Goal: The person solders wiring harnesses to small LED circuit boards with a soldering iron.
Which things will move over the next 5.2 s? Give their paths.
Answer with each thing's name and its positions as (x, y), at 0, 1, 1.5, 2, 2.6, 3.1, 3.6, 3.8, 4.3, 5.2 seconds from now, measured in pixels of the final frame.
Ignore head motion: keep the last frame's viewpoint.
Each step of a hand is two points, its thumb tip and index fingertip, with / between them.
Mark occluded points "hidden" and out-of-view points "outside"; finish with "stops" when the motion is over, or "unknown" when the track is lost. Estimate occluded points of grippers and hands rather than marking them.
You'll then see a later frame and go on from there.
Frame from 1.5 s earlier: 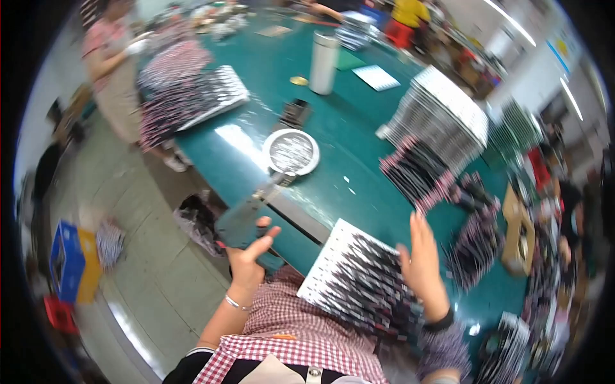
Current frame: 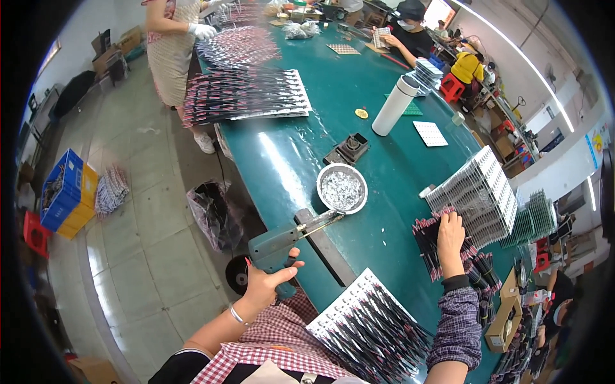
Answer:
teal soldering gun: (279, 246) (287, 247) (305, 236) (314, 230) (291, 283) (303, 289) (296, 292) (296, 293) (301, 294) (299, 296)
small bunch of black wires with red tips: (444, 223) (432, 267) (405, 299) (385, 294) stops
left hand: (294, 269)/(289, 242) (302, 274)/(298, 245) (310, 262)/(319, 247) (324, 260)/(325, 229) (291, 302)/(293, 288) (300, 302)/(302, 291) (295, 303)/(299, 295) stops
right hand: (444, 221)/(445, 221) (402, 265)/(405, 264) (392, 289)/(390, 273) (371, 293)/(370, 272) (366, 291)/(367, 274) (368, 293)/(367, 273) (368, 293)/(367, 273) (368, 293)/(367, 274) (367, 293)/(366, 274) (363, 289)/(365, 276)

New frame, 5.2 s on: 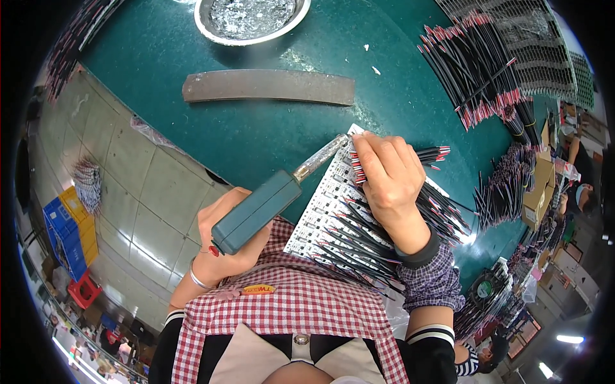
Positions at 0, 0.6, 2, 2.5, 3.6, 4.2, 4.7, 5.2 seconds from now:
teal soldering gun: (266, 203) (235, 205) (271, 191) (264, 194) (262, 206) (259, 211) (266, 211) (257, 214)
small bunch of black wires with red tips: (402, 161) (427, 191) (402, 173) (401, 174) (398, 180) stops
left hand: (263, 219)/(264, 205) (250, 222)/(247, 205) (267, 211)/(269, 197) (267, 215)/(264, 204) (260, 224)/(262, 211) (260, 227)/(260, 215) stops
right hand: (363, 157)/(362, 136) (396, 172)/(398, 141) (374, 165)/(361, 133) (365, 157)/(363, 133) (359, 172)/(358, 149) (361, 171)/(359, 150) (361, 173)/(357, 153) (367, 179)/(356, 151)

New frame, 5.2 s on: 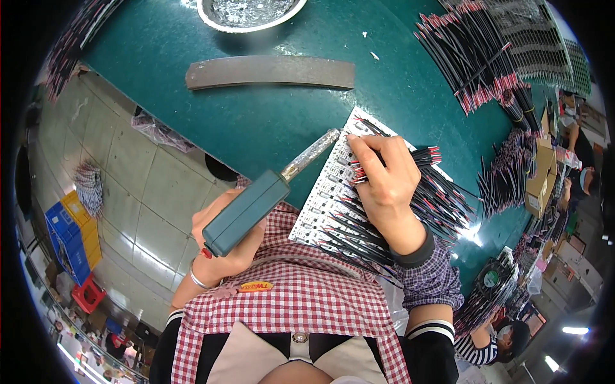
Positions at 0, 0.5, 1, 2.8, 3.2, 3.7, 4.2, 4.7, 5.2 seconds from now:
teal soldering gun: (257, 204) (262, 207) (239, 207) (259, 209) (253, 214) (259, 215) (254, 216) (254, 219) (235, 220)
small bunch of black wires with red tips: (398, 163) (396, 163) (431, 188) (390, 186) (392, 185) (392, 185) (392, 186) (391, 187) (386, 196)
left hand: (258, 221)/(257, 208) (263, 220)/(260, 206) (250, 225)/(248, 208) (260, 223)/(257, 209) (254, 228)/(253, 217) (260, 226)/(259, 213) (253, 233)/(252, 221) (253, 233)/(254, 225) (244, 237)/(241, 221)
right hand: (366, 166)/(355, 136) (357, 158)/(354, 139) (406, 162)/(398, 131) (349, 165)/(350, 150) (352, 166)/(351, 151) (362, 166)/(348, 150) (361, 165)/(348, 151) (356, 167)/(345, 152) (355, 185)/(348, 155)

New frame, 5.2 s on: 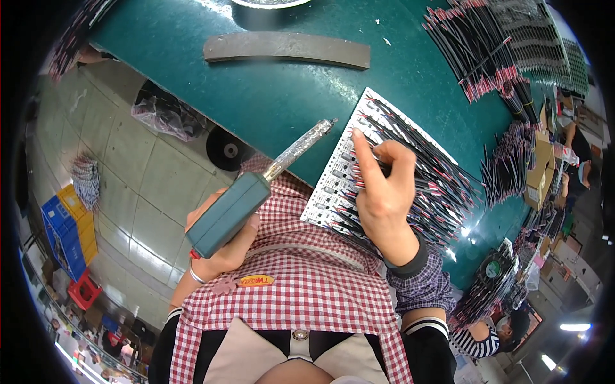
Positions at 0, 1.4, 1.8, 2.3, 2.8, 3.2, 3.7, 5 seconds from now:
teal soldering gun: (239, 204) (256, 210) (261, 210) (255, 213) (257, 215) (233, 217) (244, 217) (255, 219)
small bunch of black wires with red tips: (398, 178) (395, 180) (396, 179) (395, 181) (394, 181) (409, 188) (390, 190) (392, 188)
left hand: (249, 223)/(246, 205) (260, 221)/(258, 207) (262, 222)/(261, 208) (259, 226)/(256, 210) (261, 225)/(258, 211) (245, 233)/(240, 217) (249, 233)/(248, 220) (259, 231)/(256, 218)
right hand: (366, 167)/(362, 134) (358, 162)/(353, 146) (359, 162)/(352, 147) (359, 163)/(353, 147) (363, 165)/(350, 148) (373, 176)/(367, 149) (361, 184)/(347, 156) (357, 173)/(348, 159)

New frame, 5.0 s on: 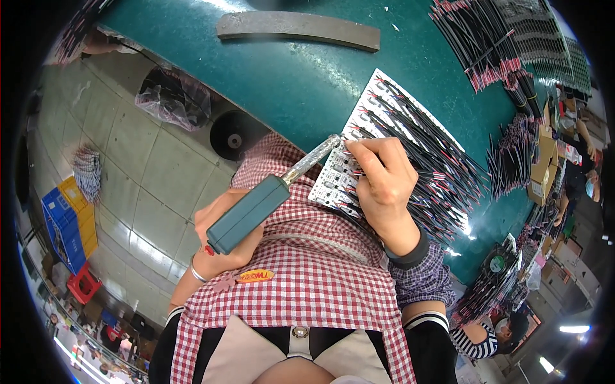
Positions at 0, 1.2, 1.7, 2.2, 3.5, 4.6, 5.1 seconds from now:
teal soldering gun: (258, 204) (257, 205) (256, 205) (253, 206) (259, 207) (244, 210) (249, 210)
left hand: (261, 217)/(258, 203) (260, 217)/(257, 202) (259, 216)/(257, 203) (259, 218)/(256, 204) (260, 219)/(259, 207) (251, 225)/(248, 211) (255, 223)/(252, 211)

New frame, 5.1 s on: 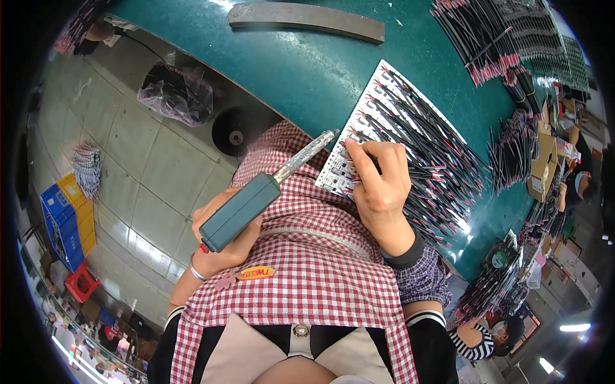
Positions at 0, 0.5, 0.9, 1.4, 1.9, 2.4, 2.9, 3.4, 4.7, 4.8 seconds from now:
teal soldering gun: (250, 203) (261, 202) (255, 204) (261, 206) (253, 206) (259, 206) (238, 207) (243, 208) (254, 207) (255, 206)
small bunch of black wires with red tips: (396, 174) (398, 173) (397, 173) (399, 170) (398, 170) (397, 170) (407, 169) (395, 175) stops

